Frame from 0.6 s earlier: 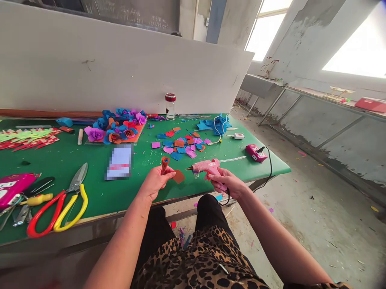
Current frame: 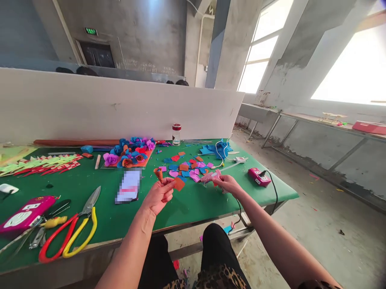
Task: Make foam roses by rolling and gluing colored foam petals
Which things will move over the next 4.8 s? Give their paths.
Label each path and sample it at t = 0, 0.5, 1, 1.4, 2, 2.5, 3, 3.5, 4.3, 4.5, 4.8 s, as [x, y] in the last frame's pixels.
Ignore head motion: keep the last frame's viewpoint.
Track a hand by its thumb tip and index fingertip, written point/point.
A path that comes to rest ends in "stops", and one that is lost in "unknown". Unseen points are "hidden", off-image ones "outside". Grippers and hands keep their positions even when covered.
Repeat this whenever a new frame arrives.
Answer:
pink hot glue gun: [213, 177] [205, 169] [216, 180] stops
brown foam rosebud: [159, 173] [163, 152] [167, 152] [169, 151] [172, 152] [174, 154] [178, 156] stops
brown foam petal: [179, 185] [175, 165] [176, 164] [182, 160] [181, 157] stops
left hand: [177, 182]/[173, 183] [174, 161]/[169, 163] [172, 161]/[169, 161] [171, 160]/[169, 160] [175, 162]/[172, 162] [179, 165]/[176, 164] [183, 166]/[180, 166] stops
right hand: [211, 178]/[218, 186] [196, 163]/[195, 167] [176, 163]/[176, 166] [183, 160]/[183, 163] stops

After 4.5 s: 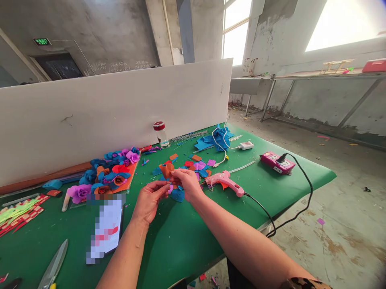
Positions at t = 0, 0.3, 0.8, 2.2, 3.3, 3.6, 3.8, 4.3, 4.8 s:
brown foam rosebud: [165, 172] [165, 171] [165, 171] [165, 171] [158, 170] [157, 172] [154, 174] stops
left hand: [172, 185]/[169, 184] [172, 186]/[169, 184] [173, 186]/[170, 184] [171, 186]/[169, 183] [164, 185]/[164, 184] [152, 181]/[155, 180] [155, 182]/[158, 180] stops
right hand: [172, 172]/[172, 175] [172, 172]/[172, 175] [172, 173]/[172, 175] [170, 173]/[170, 171] [159, 180]/[162, 181] [158, 182]/[160, 183] [155, 184]/[159, 185] stops

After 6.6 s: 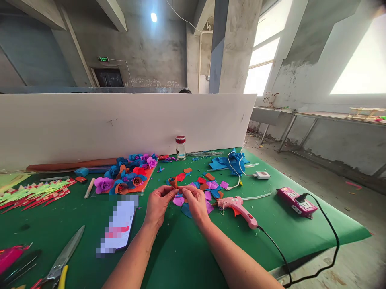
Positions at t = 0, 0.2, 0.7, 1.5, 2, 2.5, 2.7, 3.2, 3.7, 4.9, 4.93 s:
brown foam rosebud: [173, 183] [173, 182] [173, 182] [178, 181] [177, 180] [176, 181] [175, 181] [173, 182] [173, 184] [179, 193] [179, 193]
right hand: [184, 189]/[176, 191] [183, 188]/[174, 193] [182, 185]/[181, 188] [181, 186]/[183, 189] [182, 185]/[181, 188] [181, 187]/[180, 190] [180, 188]/[180, 190] [179, 190]/[181, 192] [175, 193]/[177, 195] stops

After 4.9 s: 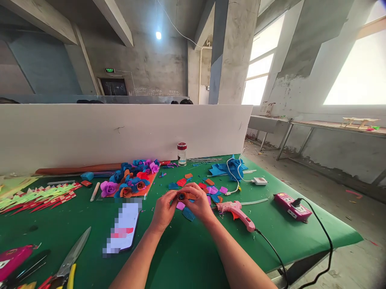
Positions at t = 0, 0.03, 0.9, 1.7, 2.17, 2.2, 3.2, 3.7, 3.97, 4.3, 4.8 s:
brown foam rosebud: [182, 196] [182, 196] [183, 195] [173, 183] [171, 184] [171, 184] [166, 204] [167, 224] [175, 228] [175, 227] [172, 233]
left hand: [182, 196]/[185, 194] [182, 196]/[184, 193] [184, 198]/[183, 197] [179, 193]/[178, 193] [175, 191]/[177, 191] [175, 191]/[177, 191] [168, 227]/[166, 216] [180, 242]/[179, 241] [182, 246]/[182, 245] stops
right hand: [179, 196]/[178, 195] [179, 196]/[178, 195] [179, 198]/[179, 191] [178, 199]/[178, 203] [177, 202]/[177, 207] [177, 203]/[177, 207] [172, 224]/[169, 226] [187, 245]/[186, 242] [190, 234]/[185, 234] [180, 237]/[177, 236] [183, 241]/[180, 231]

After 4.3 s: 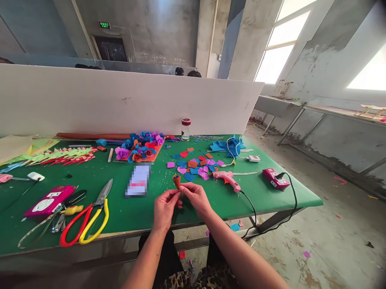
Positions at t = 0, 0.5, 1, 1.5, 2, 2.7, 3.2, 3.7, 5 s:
pink hot glue gun: [227, 177] [227, 177] [227, 177] [227, 176] [235, 171] [207, 184] [202, 188] [200, 189] [196, 192]
right hand: [180, 187]/[178, 188] [182, 189]/[181, 184] [199, 185]/[198, 188] [230, 181]/[235, 186] [238, 174]/[234, 177] [211, 194]/[206, 188] [206, 200]/[203, 193] [204, 200]/[201, 193] [201, 203]/[197, 196]

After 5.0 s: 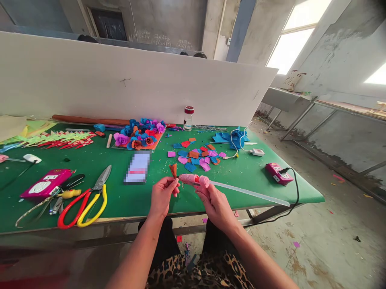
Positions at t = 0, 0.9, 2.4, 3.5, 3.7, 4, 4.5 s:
pink hot glue gun: [197, 182] [229, 169] [235, 172] stops
right hand: [200, 193]/[196, 186] [227, 174]/[229, 178] [182, 171]/[183, 171] [194, 177]/[192, 178] [195, 176]/[196, 180] [198, 169]/[202, 182] [198, 202]/[201, 215]

